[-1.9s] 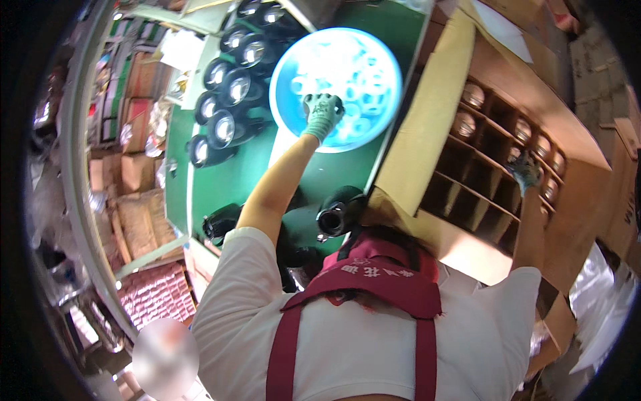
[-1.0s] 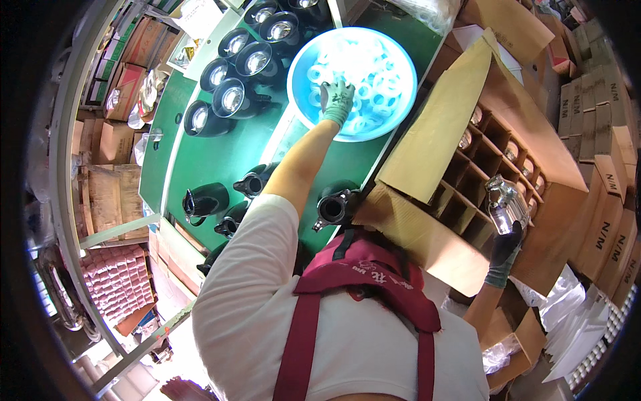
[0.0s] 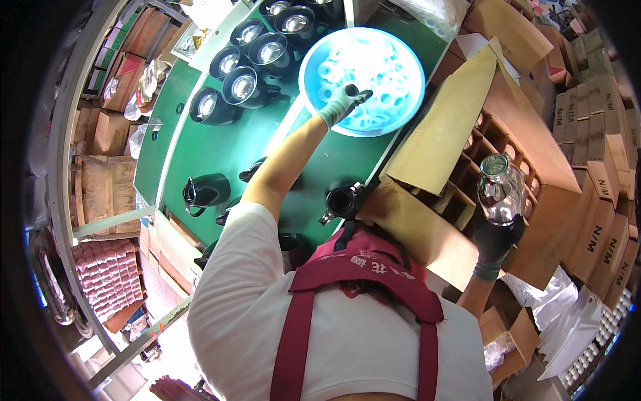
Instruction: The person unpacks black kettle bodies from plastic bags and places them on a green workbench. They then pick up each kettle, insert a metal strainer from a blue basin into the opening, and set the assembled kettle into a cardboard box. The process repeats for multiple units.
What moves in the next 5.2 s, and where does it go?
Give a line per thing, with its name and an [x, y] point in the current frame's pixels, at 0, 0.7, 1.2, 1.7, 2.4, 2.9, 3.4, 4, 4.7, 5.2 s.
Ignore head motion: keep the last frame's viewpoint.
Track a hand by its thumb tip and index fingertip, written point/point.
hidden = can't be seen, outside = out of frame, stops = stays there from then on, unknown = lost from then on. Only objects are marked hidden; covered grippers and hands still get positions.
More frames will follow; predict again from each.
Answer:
black kettle body: [252, 172] [252, 172] [252, 172] [252, 172] [252, 172] [252, 172] [278, 180] [282, 190] [232, 176] [238, 115]
silver glass flask liner: [500, 190] [449, 138] [409, 89] [389, 93] [345, 129] [335, 145] [344, 147] hidden hidden [235, 113]
white silicone ring: [361, 94] [375, 79] [366, 103] [358, 104] [297, 128] [316, 133] [333, 137] hidden hidden hidden
left hand: [371, 94]/[363, 97] [363, 86]/[361, 79] [350, 124]/[360, 110] [354, 105]/[357, 98] [283, 118]/[290, 108] [301, 161]/[289, 128] [265, 178]/[272, 157] [246, 206]/[245, 183] [224, 201]/[225, 188] [218, 186]/[202, 174]
right hand: [479, 212]/[513, 211] [478, 164]/[446, 135] [439, 103]/[386, 91] [425, 93]/[374, 94] [380, 128]/[361, 120] [361, 150]/[353, 135] [341, 165]/[335, 140] [314, 184]/[308, 156] [263, 146]/[254, 132] [254, 132]/[238, 124]

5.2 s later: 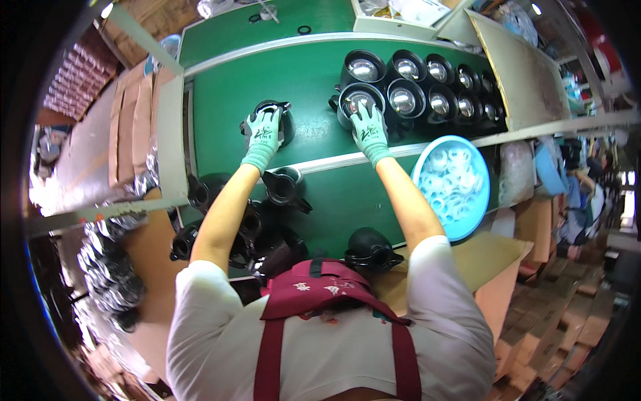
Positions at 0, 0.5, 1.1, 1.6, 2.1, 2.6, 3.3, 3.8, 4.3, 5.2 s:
black kettle body: [268, 122] [353, 198] [361, 195] [361, 195] [361, 195] [361, 195] [361, 195] [358, 200] [359, 172] [322, 182]
silver glass flask liner: [360, 103] [373, 105] stops
silver glass flask liner: hidden hidden [451, 263] [464, 272] [459, 291] [457, 278] [450, 276] [440, 261] [438, 258] hidden
white silicone ring: hidden hidden hidden [434, 196] [482, 277] [459, 258] [448, 249] [452, 234] [440, 235] hidden
left hand: [280, 135]/[279, 110] [335, 204]/[358, 194] [428, 205]/[430, 198] [435, 206]/[437, 196] [465, 286]/[479, 266] [444, 277]/[462, 250] [435, 263]/[444, 241] [408, 206]/[416, 177] [344, 166]/[354, 149] [285, 183]/[295, 159]
right hand: [354, 132]/[352, 113] [525, 267]/[531, 264] [443, 258]/[458, 264] [454, 272]/[476, 278] [436, 316]/[461, 310] [443, 301]/[478, 285] [429, 296]/[474, 283] [454, 284]/[435, 257] [446, 272]/[441, 249] [374, 190]/[378, 149]

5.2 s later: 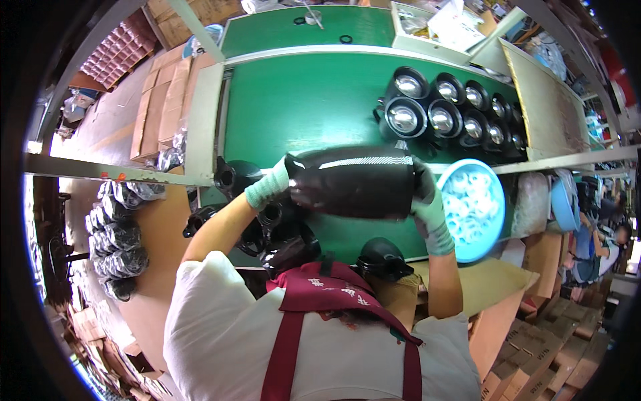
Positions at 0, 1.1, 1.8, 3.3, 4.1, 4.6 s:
black kettle body: [351, 182] [374, 85] stops
black kettle body: [383, 259] [383, 259] [399, 234] [437, 259] [418, 226] [414, 274]
black kettle body: [277, 214] [359, 199] [366, 203] stops
silver glass flask liner: hidden hidden [420, 370] [441, 298] [450, 301] hidden
left hand: [316, 176]/[329, 156] [355, 188]/[365, 165] [387, 244]/[418, 226] [444, 288]/[454, 266] [409, 218]/[416, 205] [408, 261]/[422, 239]
right hand: [401, 194]/[410, 158] [528, 282]/[536, 279] [445, 327]/[453, 328] [444, 320]/[448, 298] [450, 321]/[451, 295] [430, 301]/[440, 275]

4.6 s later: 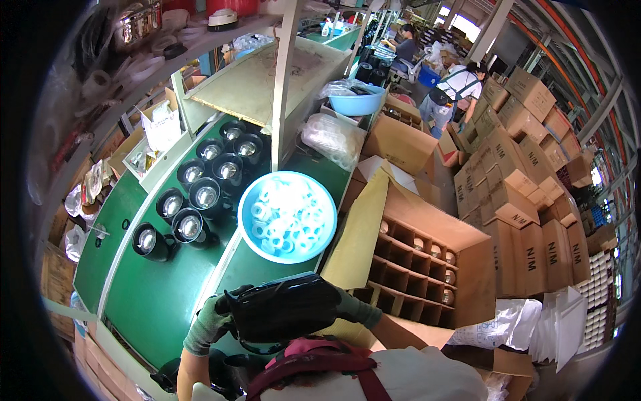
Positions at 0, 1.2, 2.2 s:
black kettle body: [283, 309] [175, 251] [185, 230]
silver glass flask liner: hidden [174, 249] [177, 224]
left hand: [248, 318]/[247, 292] [202, 331]/[191, 321] [268, 219]/[272, 199]
right hand: [319, 303]/[304, 282] [176, 266]/[169, 257] [435, 312]/[448, 311]

